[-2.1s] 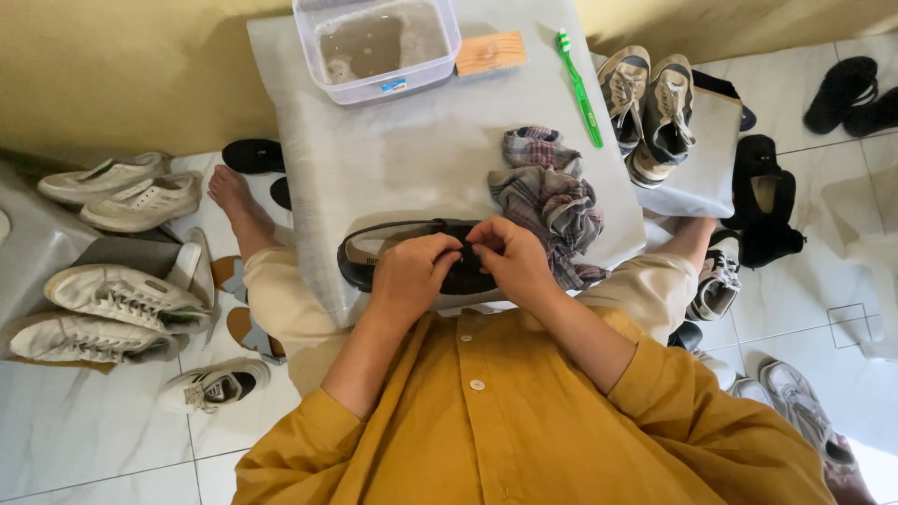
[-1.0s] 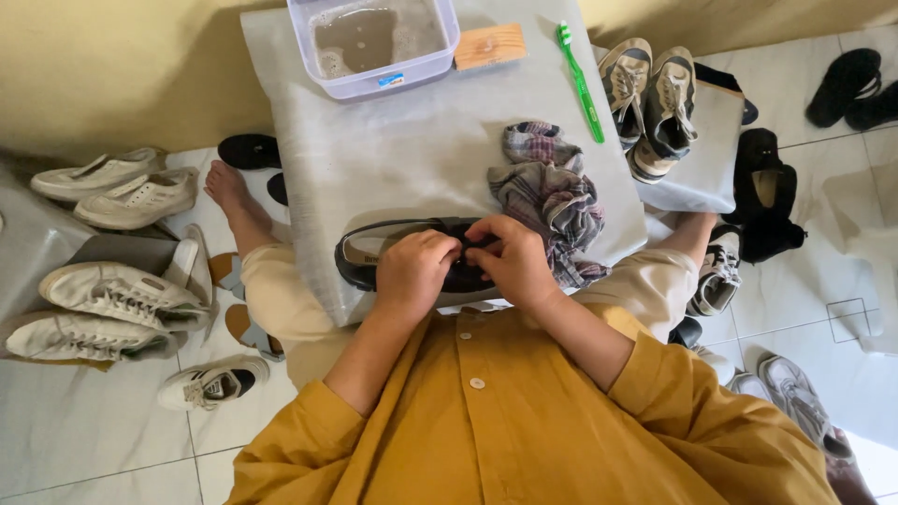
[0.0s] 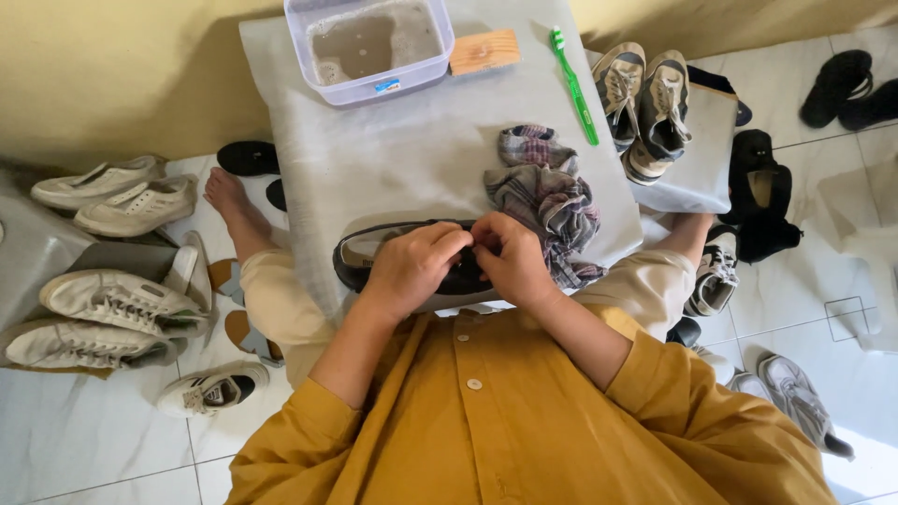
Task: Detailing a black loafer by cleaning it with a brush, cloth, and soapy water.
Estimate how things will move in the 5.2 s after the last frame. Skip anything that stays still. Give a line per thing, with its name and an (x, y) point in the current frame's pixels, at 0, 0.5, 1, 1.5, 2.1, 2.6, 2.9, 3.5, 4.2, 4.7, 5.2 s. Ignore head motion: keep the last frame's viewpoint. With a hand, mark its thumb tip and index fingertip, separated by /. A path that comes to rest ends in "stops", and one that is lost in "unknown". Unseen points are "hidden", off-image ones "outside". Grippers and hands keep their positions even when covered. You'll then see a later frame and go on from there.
black tassel loafer: (438, 257) (436, 255) (434, 253) (435, 263) (422, 233) stops
left hand: (458, 247)/(460, 246) (449, 246)/(456, 248) (454, 245)/(455, 245) (453, 243)/(456, 242) (401, 204)/(402, 205) (401, 210)/(400, 208) (407, 214)/(408, 206) (405, 218)/(401, 210) (402, 214)/(403, 197) (407, 182)/(403, 182) (402, 159)/(392, 137)
right hand: (477, 248)/(474, 239) (491, 243)/(480, 237) (471, 277)/(474, 247) (475, 248)/(485, 227) (419, 194)/(436, 158) (417, 218)/(419, 187) (419, 215)/(421, 194) (419, 219)/(420, 207) (426, 208)/(419, 200) (422, 213)/(425, 206) (427, 207)/(433, 186)

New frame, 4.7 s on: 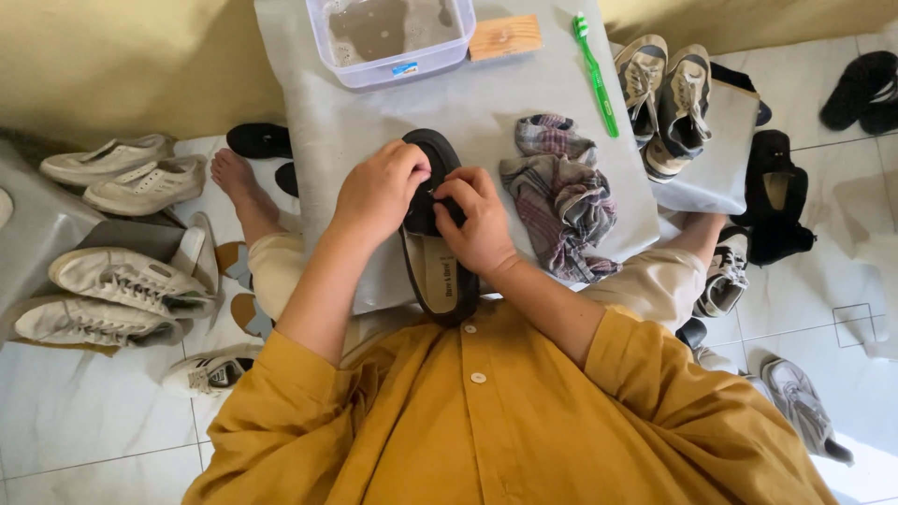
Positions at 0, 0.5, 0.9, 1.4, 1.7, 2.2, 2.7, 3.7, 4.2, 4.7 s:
left hand: (422, 173)/(417, 173) (418, 149)/(408, 126) (426, 191)/(422, 169) (416, 168)/(410, 163) (419, 234)/(399, 202) (393, 227)/(397, 214) (388, 219)/(400, 198) (447, 228)/(444, 228) (448, 237)/(443, 239) (447, 252)/(450, 265)
right hand: (436, 205)/(439, 198) (441, 199)/(448, 178) (422, 225)/(444, 184) (423, 225)/(443, 182) (452, 229)/(460, 189) (467, 219)/(462, 198) (474, 217)/(462, 196) (479, 234)/(468, 207) stops

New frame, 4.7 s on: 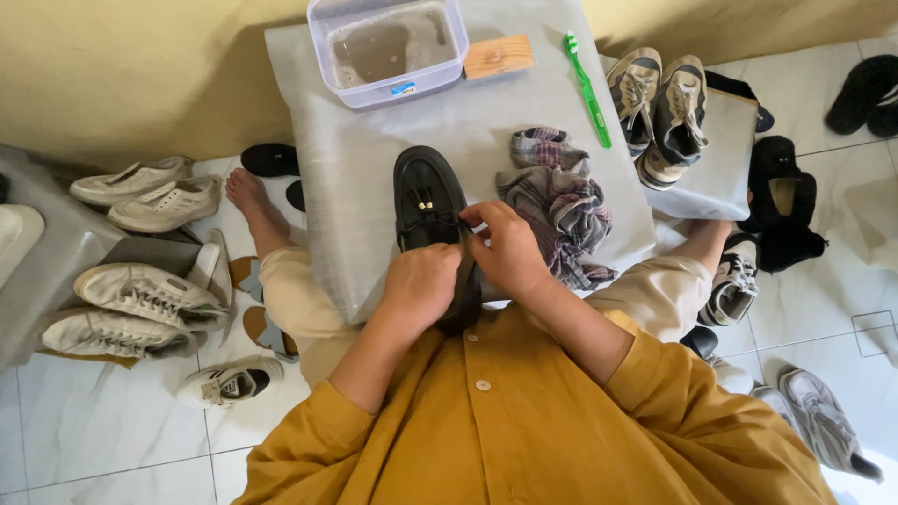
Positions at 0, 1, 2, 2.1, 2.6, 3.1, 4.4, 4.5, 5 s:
black tassel loafer: (436, 237) (437, 229) (437, 229) (437, 229) (431, 229) (435, 216) (425, 254) stops
left hand: (447, 256)/(450, 269) (431, 269)/(419, 292) (446, 194)/(462, 187) (414, 201)/(409, 173) (443, 202)/(425, 202) (466, 227)/(444, 209) (421, 243)/(430, 235) (419, 238)/(419, 235) (441, 227)/(419, 262)
right hand: (475, 238)/(464, 217) (495, 206)/(477, 207) (501, 213)/(495, 185) (500, 210)/(494, 181) (517, 206)/(499, 173) (511, 215)/(502, 183) (438, 281)/(446, 224) (436, 283)/(444, 220) (442, 277)/(450, 228)

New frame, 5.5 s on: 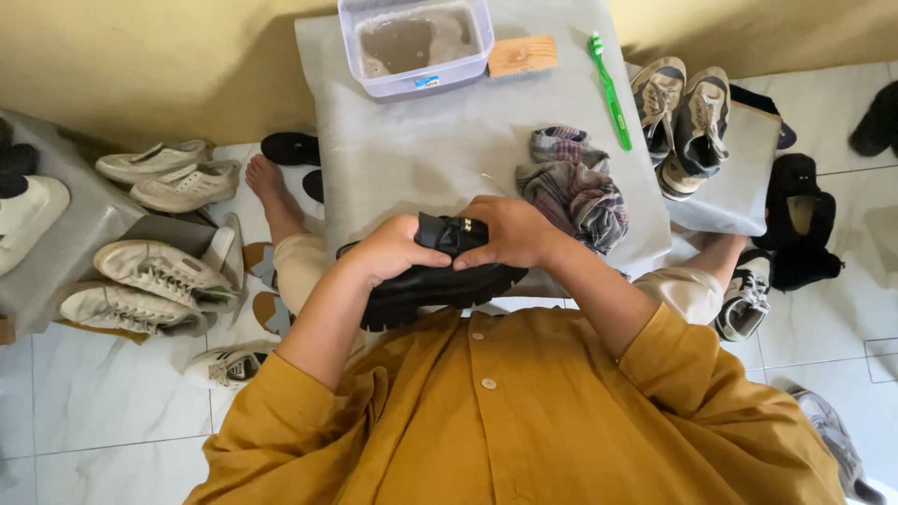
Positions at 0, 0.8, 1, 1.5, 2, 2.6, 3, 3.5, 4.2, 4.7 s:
black tassel loafer: (436, 271) (441, 277) (442, 282) (447, 284) (445, 281) (407, 236) (403, 231) (386, 212) (417, 243) (422, 237)
gray plaid cloth: (572, 198) (572, 198) (572, 198) (572, 198) (572, 198) (568, 214) (564, 213) (561, 215) (553, 219) (551, 218)
left hand: (448, 262)/(443, 249) (452, 234)/(452, 235) (466, 249)/(468, 251) (470, 257)/(467, 256) (455, 255)/(459, 250) (344, 222)/(404, 207) (319, 216)/(417, 192) (450, 257)/(428, 239) (491, 275)/(464, 279) (481, 271)/(477, 266)
right hand: (458, 272)/(459, 224) (485, 264)/(483, 225) (487, 273)/(476, 230) (491, 281)/(478, 235) (488, 274)/(476, 216) (586, 204)/(592, 181) (583, 212)/(599, 178) (581, 224)/(597, 197) (556, 168)/(550, 157) (449, 254)/(440, 234)

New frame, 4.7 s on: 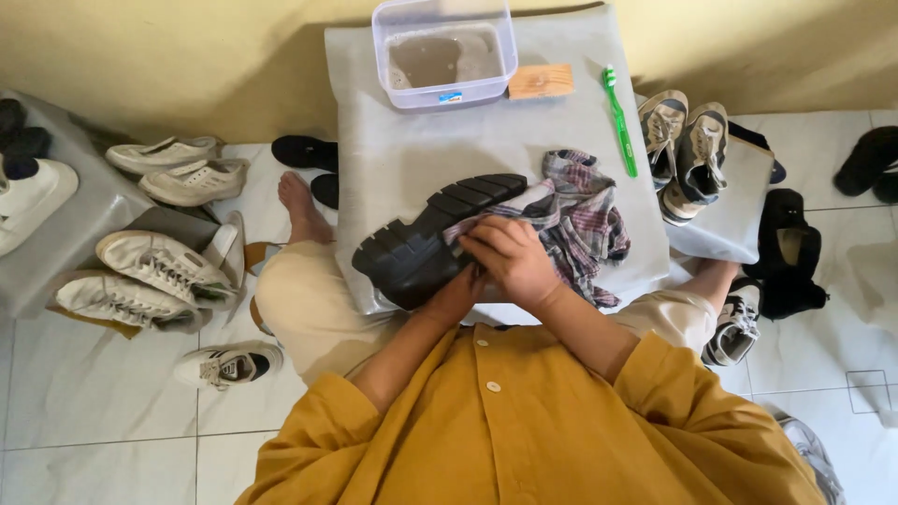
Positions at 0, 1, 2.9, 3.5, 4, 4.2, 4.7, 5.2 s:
gray plaid cloth: (567, 229) (552, 215) (539, 200) (543, 176) (544, 174) (543, 179) (541, 200) (540, 196)
left hand: (484, 279)/(480, 274) (488, 264)/(482, 251) (478, 260)/(472, 272) (476, 264)/(477, 264) (475, 273)/(478, 267) (475, 271)/(477, 268) (477, 271)/(480, 279) (473, 260)/(476, 275)
right hand: (465, 258)/(457, 238) (449, 236)/(434, 235) (509, 152)/(501, 136) (485, 156)/(472, 155) (480, 159)/(472, 159) (509, 138)/(495, 138) (528, 140)/(522, 139) (523, 139)/(513, 137)

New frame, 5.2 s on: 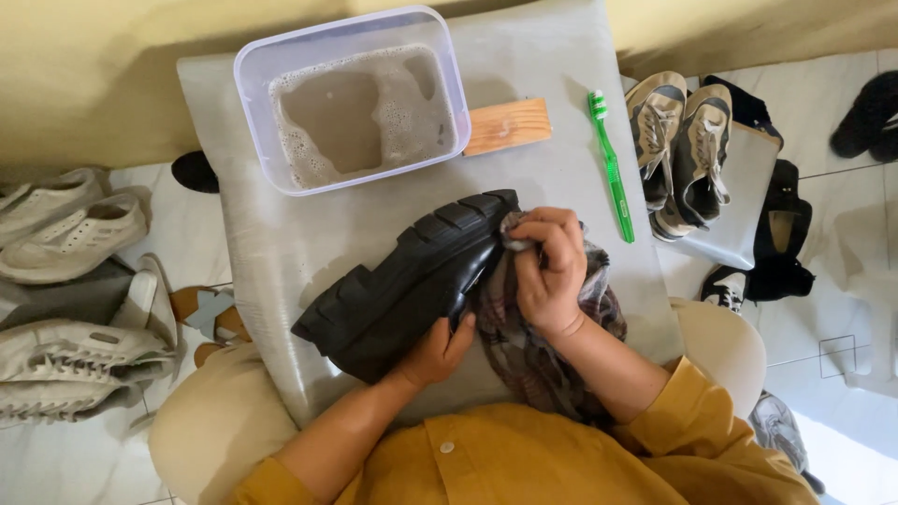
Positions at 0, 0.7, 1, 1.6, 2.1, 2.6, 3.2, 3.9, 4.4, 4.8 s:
black tassel loafer: (401, 285) (403, 285) (406, 285) (409, 284) (404, 283) (406, 283) (403, 281) (413, 286) (401, 255) (399, 253)
gray plaid cloth: (547, 321) (548, 293) (555, 304) (548, 322) (548, 318) (549, 320) (542, 314) (558, 320) (564, 333) (568, 336)
left hand: (462, 328)/(466, 337) (464, 327)/(470, 314) (464, 329)/(468, 315) (474, 325)/(470, 344) (467, 328)/(472, 327) (465, 326)/(467, 332) (460, 328)/(466, 306) (443, 298)/(440, 287) (423, 241)/(421, 229) (421, 235)/(418, 223)
right hand: (522, 236)/(510, 240) (453, 313)/(418, 314) (465, 310)/(439, 296) (541, 218)/(526, 228) (508, 244)/(487, 247) (508, 246)/(490, 250) (482, 269)/(466, 270) (573, 221)/(568, 221) (523, 251)/(510, 238) (525, 272)/(508, 273)

